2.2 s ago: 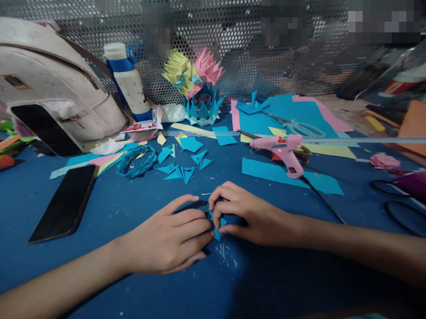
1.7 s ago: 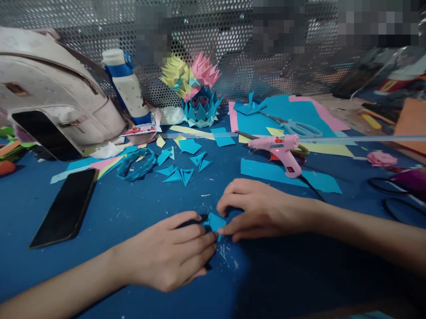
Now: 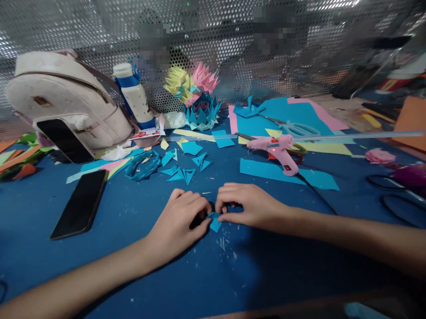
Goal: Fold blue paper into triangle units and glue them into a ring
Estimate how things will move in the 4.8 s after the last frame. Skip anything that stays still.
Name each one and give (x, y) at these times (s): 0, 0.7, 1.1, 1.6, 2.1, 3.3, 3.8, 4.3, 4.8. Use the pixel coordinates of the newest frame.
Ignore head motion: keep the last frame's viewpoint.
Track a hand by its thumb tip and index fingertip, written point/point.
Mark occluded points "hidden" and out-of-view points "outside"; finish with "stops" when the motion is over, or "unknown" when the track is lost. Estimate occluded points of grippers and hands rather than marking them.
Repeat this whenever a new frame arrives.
left hand: (208, 216)/(208, 218) (207, 224)/(215, 225) (212, 245)/(218, 231) (211, 253)/(222, 232) (212, 255)/(221, 235) (206, 217)/(207, 225) (209, 217)/(206, 225) (199, 223)/(210, 218) (198, 225)/(211, 219)
right hand: (217, 220)/(221, 216) (223, 220)/(219, 223) (229, 228)/(232, 226) (226, 212)/(216, 210) (219, 230)/(208, 222) (220, 221)/(224, 221) (216, 222)/(217, 220) (218, 215)/(220, 215) (215, 214)/(218, 212)

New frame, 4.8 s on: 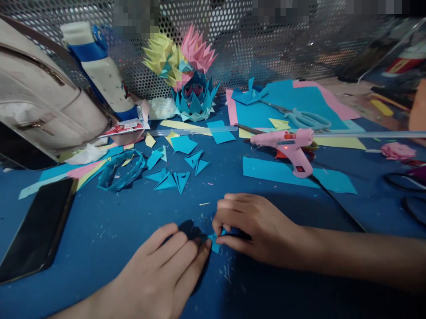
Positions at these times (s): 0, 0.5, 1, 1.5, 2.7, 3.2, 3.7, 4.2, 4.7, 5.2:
small folded blue paper: (215, 242) (213, 242) (214, 240) (215, 244) (217, 248) (217, 247) (211, 254) (208, 257) (206, 259) (206, 259)
left hand: (196, 270)/(212, 246) (198, 266)/(210, 246) (202, 265)/(212, 247) (201, 265)/(214, 242) (204, 247)/(212, 248) (213, 248)/(204, 247) (205, 253)/(200, 253) (205, 255)/(202, 253) (199, 250)/(198, 251) (200, 251)/(200, 242)
right hand: (216, 236)/(220, 233) (218, 235)/(228, 238) (220, 234)/(228, 239) (221, 241)/(222, 237) (225, 250)/(223, 241) (221, 260)/(215, 240) (215, 270)/(214, 243) (212, 262)/(213, 252) (205, 263)/(209, 247) (205, 262)/(209, 248)

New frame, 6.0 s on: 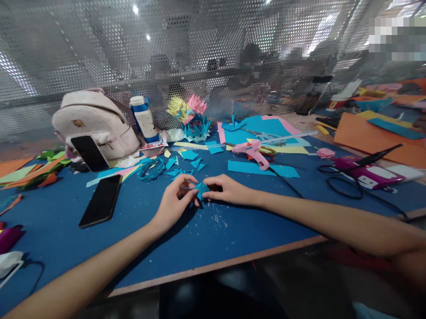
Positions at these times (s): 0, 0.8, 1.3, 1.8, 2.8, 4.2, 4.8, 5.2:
small folded blue paper: (201, 191) (202, 195) (202, 192) (200, 190) (203, 195) (204, 199) (202, 195) (201, 198)
left hand: (199, 189)/(197, 184) (198, 191)/(201, 190) (197, 190)/(200, 187) (199, 188)/(200, 186) (202, 189)/(200, 189) (201, 189)/(198, 195) (198, 185)/(194, 192) (199, 185)/(196, 191)
right hand: (201, 197)/(207, 198) (201, 200)/(209, 201) (203, 190)/(209, 195) (203, 192)/(206, 191) (206, 190)/(208, 193) (207, 194)/(208, 196) (203, 188)/(205, 192) (205, 204)/(196, 195)

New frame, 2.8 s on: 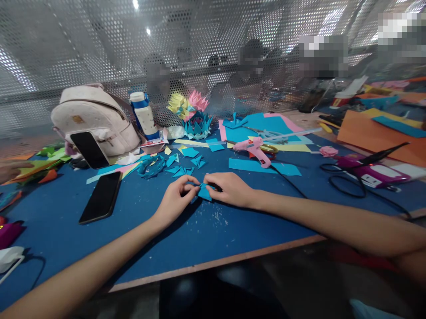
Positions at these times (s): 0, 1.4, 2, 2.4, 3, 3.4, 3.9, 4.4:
small folded blue paper: (204, 192) (205, 196) (202, 192) (202, 196) (203, 200) (206, 189) (209, 191) (212, 186)
left hand: (202, 186)/(200, 187) (202, 187)/(198, 193) (199, 182)/(195, 189) (200, 182)/(196, 188) (205, 185)/(204, 187) (205, 187)/(206, 190) (215, 198)/(200, 195) (216, 189)/(208, 184)
right hand: (207, 188)/(209, 191) (207, 192)/(209, 194) (203, 186)/(206, 190) (206, 201)/(197, 192) (212, 197)/(208, 201) (211, 191)/(212, 189) (206, 194)/(213, 189) (211, 186)/(217, 180)

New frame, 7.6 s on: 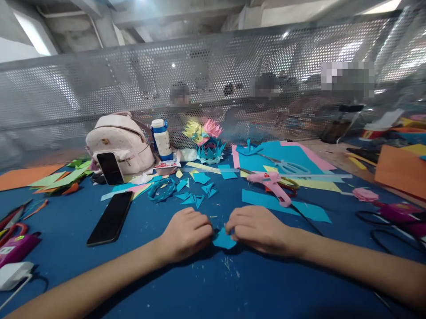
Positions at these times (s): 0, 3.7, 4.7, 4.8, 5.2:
small folded blue paper: (224, 239) (220, 243) (226, 247) stops
right hand: (235, 234)/(232, 243) (222, 234)/(224, 239) (228, 250)/(223, 246) (228, 250)/(224, 249) (230, 243)/(223, 248)

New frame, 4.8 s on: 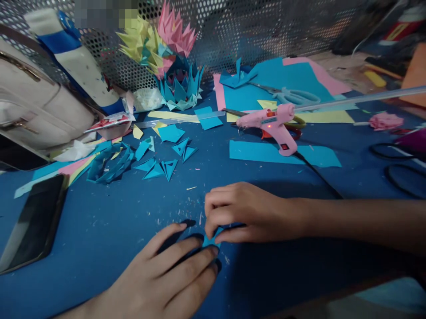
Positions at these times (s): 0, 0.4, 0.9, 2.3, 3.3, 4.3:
small folded blue paper: (212, 237) (209, 240) (208, 229) (201, 229) stops
left hand: (203, 282)/(218, 269) (194, 296)/(215, 276) (191, 271)/(208, 258) (188, 257)/(198, 231) (188, 256)/(197, 229) (188, 260)/(198, 231)
right hand: (214, 244)/(208, 239) (217, 234)/(206, 240) (219, 216)/(215, 233) (215, 225)/(211, 226) (213, 230)/(216, 230) (214, 228)/(209, 229)

